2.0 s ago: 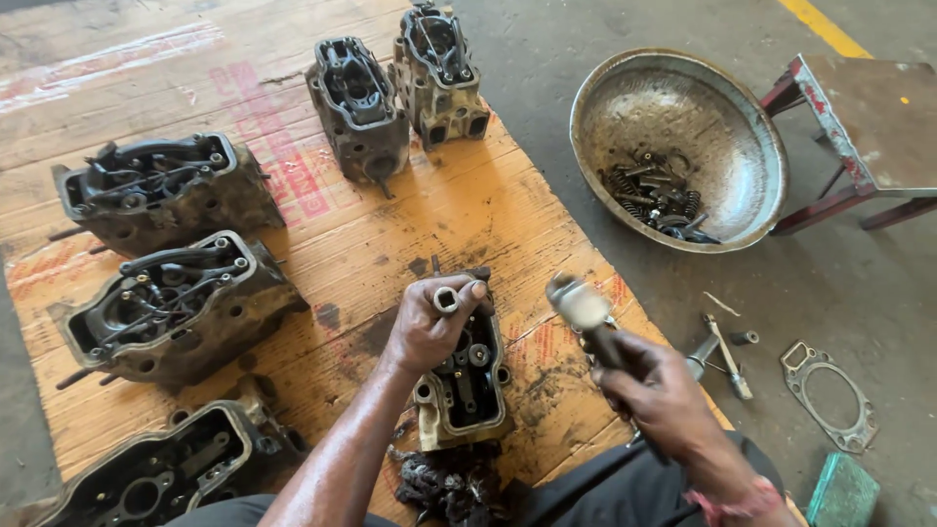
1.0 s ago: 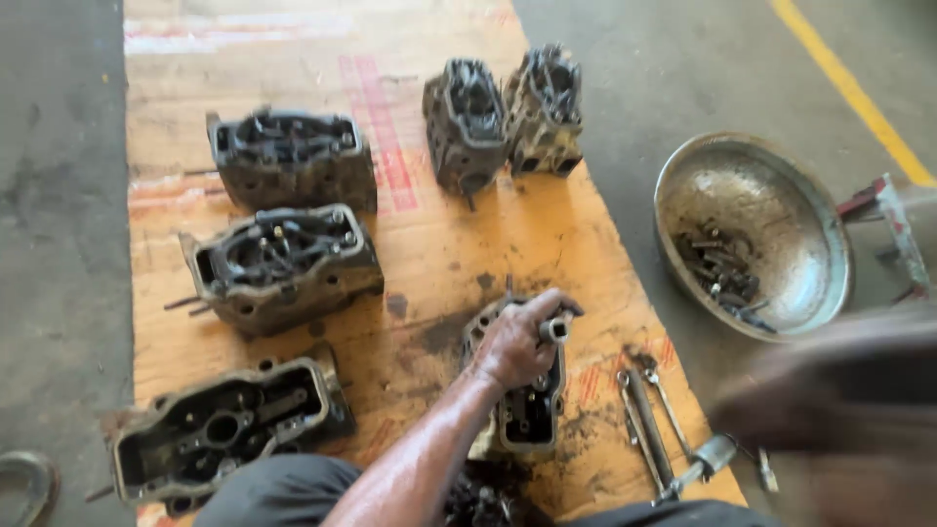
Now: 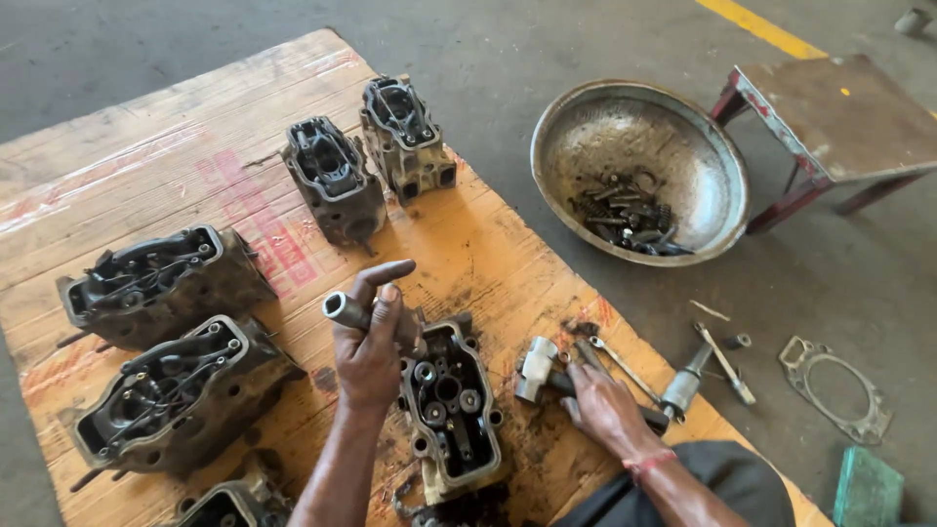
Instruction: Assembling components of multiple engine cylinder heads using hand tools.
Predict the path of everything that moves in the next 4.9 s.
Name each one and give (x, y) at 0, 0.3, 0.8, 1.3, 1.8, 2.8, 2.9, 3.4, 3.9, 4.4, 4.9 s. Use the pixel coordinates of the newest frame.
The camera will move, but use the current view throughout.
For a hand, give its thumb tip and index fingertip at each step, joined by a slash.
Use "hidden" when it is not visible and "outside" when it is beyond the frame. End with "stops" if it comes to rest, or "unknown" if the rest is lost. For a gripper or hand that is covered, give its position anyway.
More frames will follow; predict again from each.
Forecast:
steel hammer with black handle: (556, 378) (554, 388) (554, 388) (554, 388) (554, 388) (554, 388) (554, 388) (547, 379) (618, 377) (537, 355) (594, 357)
steel socket extension tool: (366, 321) (357, 319) (322, 330) (325, 325) (338, 321) (439, 346) (449, 355) (461, 375) (472, 367) (489, 368) (489, 333)
valve spring with retainer: (426, 373) (426, 373) (443, 352) (458, 334) (666, 221) (653, 217) stops
left hand: (392, 288)/(408, 266) (375, 284)/(391, 263) (326, 289)/(341, 269) (334, 286)/(347, 268) (346, 285)/(359, 271) (461, 324)/(477, 324) (483, 336)/(499, 337) (502, 360)/(512, 367) (499, 356)/(506, 379) (492, 368)/(499, 385) (490, 371)/(496, 372)
right hand: (568, 400)/(577, 367) (491, 379)/(493, 354) (437, 403)/(430, 368) (476, 339)/(473, 323) (678, 210)/(684, 206) (556, 330)/(553, 308) (557, 330)/(555, 309) (565, 407)/(569, 366) (609, 415)/(594, 408) (561, 406)/(561, 415) (618, 424)/(614, 396)

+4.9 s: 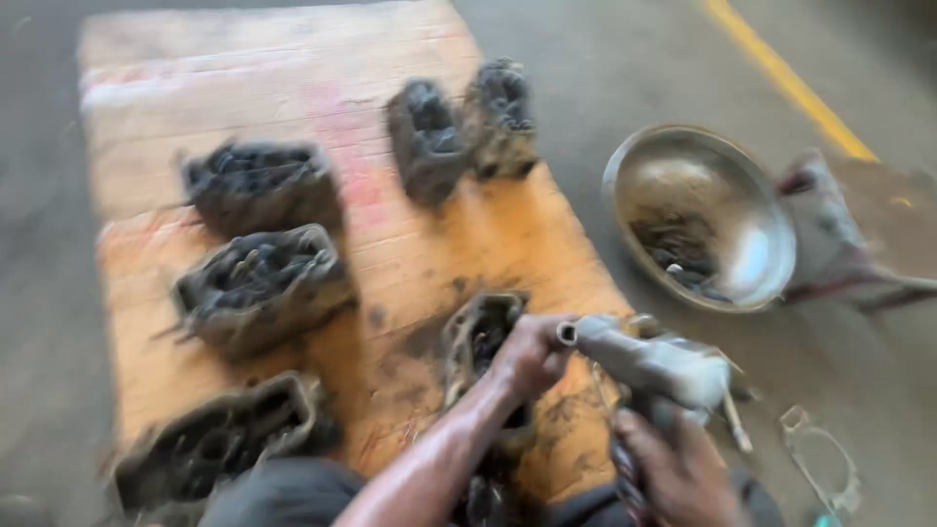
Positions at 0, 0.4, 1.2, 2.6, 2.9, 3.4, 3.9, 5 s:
steel hammer with black handle: (659, 384) (681, 416) (596, 414) stops
steel socket extension tool: (565, 335) (563, 355) (476, 289) (453, 273) (445, 270) (440, 268) (455, 278) (465, 278)
valve spring with retainer: (514, 401) (514, 401) (514, 401) (514, 401) (520, 398) (608, 371) (700, 287) (708, 287)
left hand: (558, 369)/(563, 371) (593, 356)/(592, 370) (504, 260)/(532, 271) (480, 248)/(510, 262) (472, 243)/(505, 257) (468, 243)/(499, 257) (479, 251)/(503, 263) (477, 250)/(495, 265)
right hand: (667, 450)/(662, 426) (678, 441)/(681, 432) (536, 389)/(530, 370) (505, 420)/(519, 373) (516, 415)/(529, 380) (610, 386)/(625, 353) (709, 293)/(717, 275) (592, 359)/(591, 343)

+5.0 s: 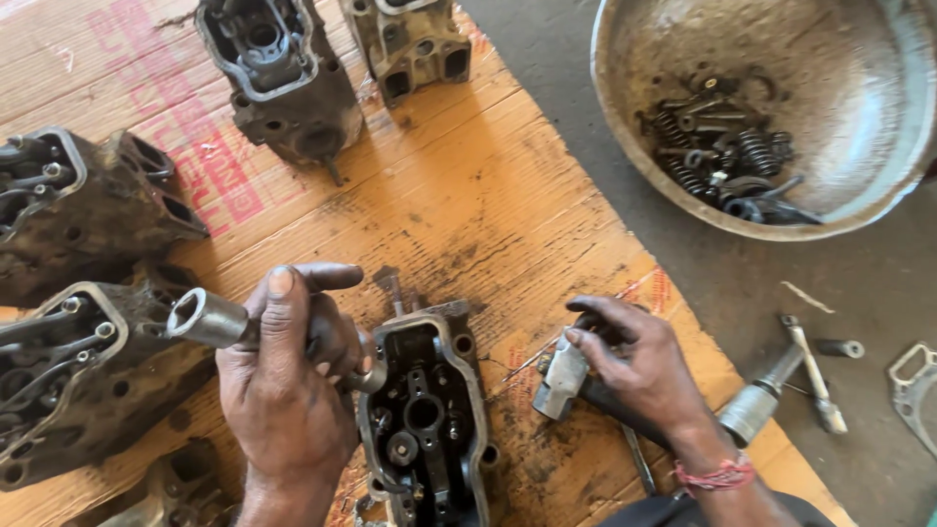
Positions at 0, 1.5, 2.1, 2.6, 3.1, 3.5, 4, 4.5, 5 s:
steel socket extension tool: (268, 338) (289, 341) (251, 341) (392, 392) outside (324, 510) outside outside (403, 450)
left hand: (278, 278)/(344, 279) (282, 288)/(340, 290) (284, 295)/(336, 295) (448, 346)/(485, 345) (450, 472)/(464, 447) (338, 442)/(378, 415) (361, 489)/(387, 441) (381, 464)/(386, 423) (436, 444)/(416, 367)
right hand: (573, 338)/(571, 310) (581, 336)/(582, 311) (567, 341)/(568, 314) (577, 341)/(574, 317) (590, 337)/(587, 312) (601, 344)/(599, 315) stops

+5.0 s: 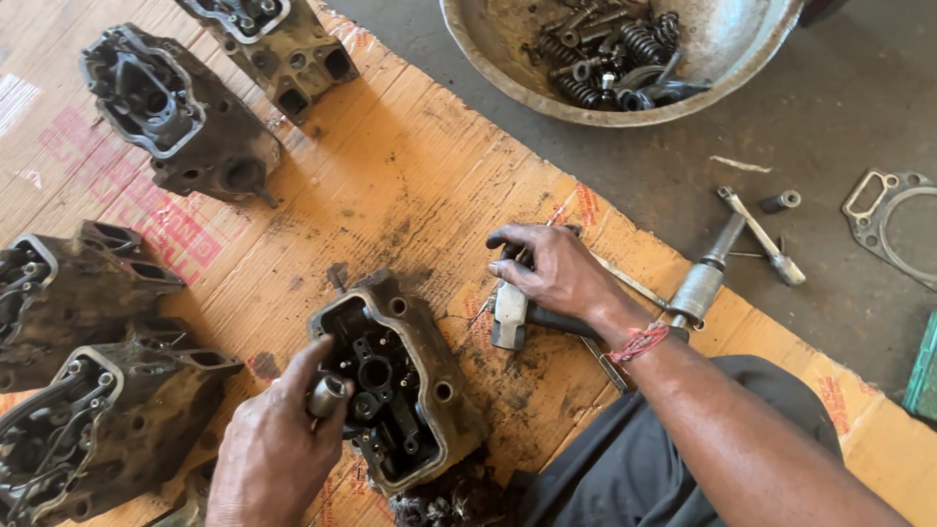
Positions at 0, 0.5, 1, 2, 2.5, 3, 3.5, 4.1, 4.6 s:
steel hammer with black handle: (539, 315) (539, 315) (539, 315) (523, 304) (524, 293) (420, 369) (496, 358) (590, 343) (610, 382)
steel socket extension tool: (326, 397) (330, 389) (324, 385) (289, 431) (280, 419) (303, 423) (317, 391) (299, 412) (301, 401)
left hand: (353, 386)/(326, 331) (341, 393)/(330, 318) (340, 393)/(337, 324) (318, 395)/(351, 398) (315, 391)/(349, 392) (306, 405)/(318, 380) (311, 381)/(325, 353) (321, 392)/(326, 353) (334, 379)/(350, 339)
right hand: (493, 268)/(495, 242) (496, 270)/(498, 241) (494, 270)/(495, 242) (516, 305)/(528, 281) (533, 337)/(535, 303) (392, 509)/(421, 482) (534, 419)/(546, 385) (571, 444)/(585, 433) (594, 446)/(597, 422)

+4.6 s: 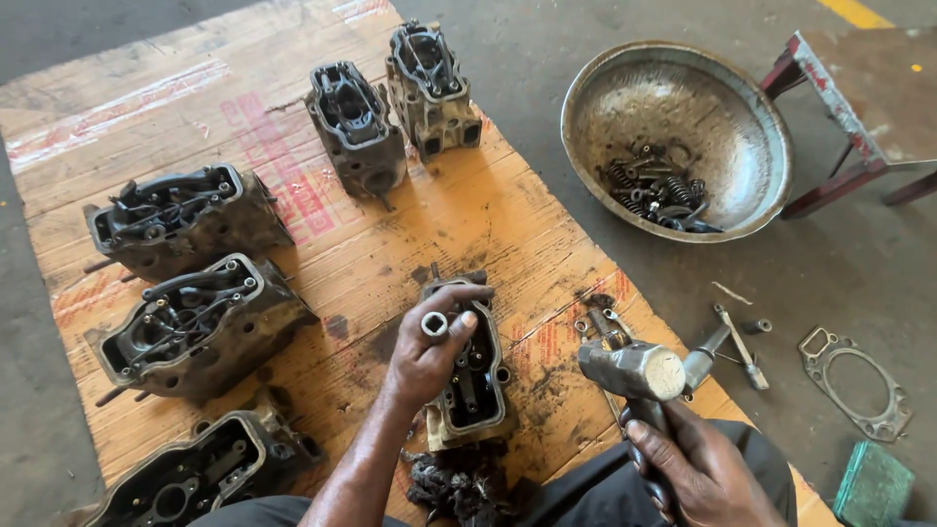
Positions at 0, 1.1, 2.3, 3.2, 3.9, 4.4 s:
steel hammer with black handle: (641, 392) hidden (575, 353) (574, 338) stops
steel socket extension tool: (436, 326) (449, 342) (362, 326) (368, 309) (380, 312) (416, 313)
left hand: (472, 315)/(485, 294) (455, 326)/(470, 313) (374, 288)/(390, 259) (375, 272)/(394, 256) (413, 292)/(425, 282) (419, 309)/(411, 276)
right hand: (632, 426)/(628, 419) (503, 402)/(514, 404) (574, 370)/(582, 329) (463, 371)/(452, 350) (487, 331)/(481, 322) (454, 348)/(454, 343)

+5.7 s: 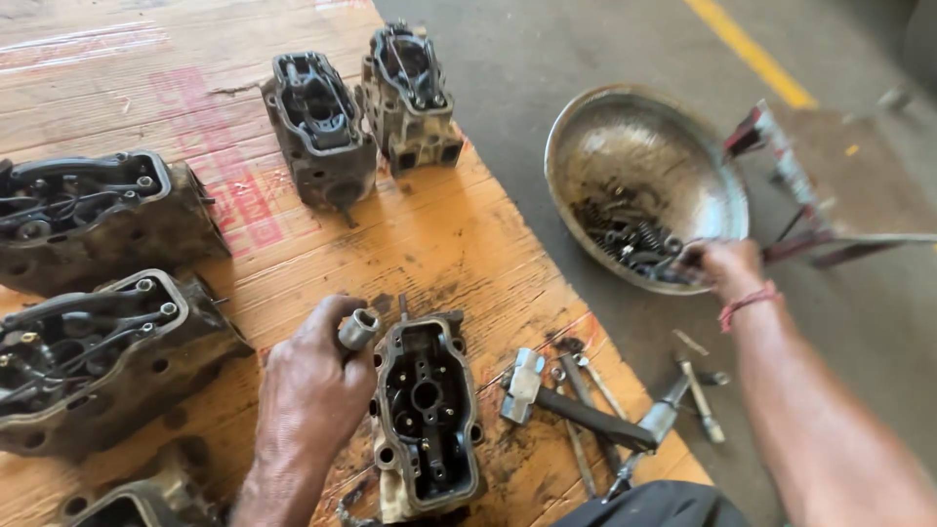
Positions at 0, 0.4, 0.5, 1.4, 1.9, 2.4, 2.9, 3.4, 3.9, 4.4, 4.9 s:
steel socket extension tool: (357, 331) (381, 325) (388, 323) (342, 353) (335, 410) (302, 438) (302, 487) (302, 487) (302, 487) (302, 487) hidden
valve spring with retainer: (688, 259) (657, 234) (657, 234) (657, 234) (657, 234) (657, 234) (657, 234) hidden hidden hidden hidden
left hand: (362, 333)/(359, 307) (388, 326)/(380, 298) (393, 328)/(384, 300) (371, 372)/(358, 354) (362, 401)/(362, 357) (327, 401)/(296, 360) (346, 414)/(331, 335) (360, 412)/(345, 325) (357, 390)/(336, 314) (362, 389)/(343, 319) (363, 396)/(338, 321)
right hand: (696, 242)/(692, 241) (704, 232)/(707, 210) (675, 264)/(675, 246) (543, 346)/(540, 321) (550, 350)/(547, 325) (554, 399)/(555, 360) (514, 447)/(515, 391) (497, 457)/(491, 407) (500, 434)/(490, 390) (546, 391)/(547, 357) (559, 393)/(548, 366)

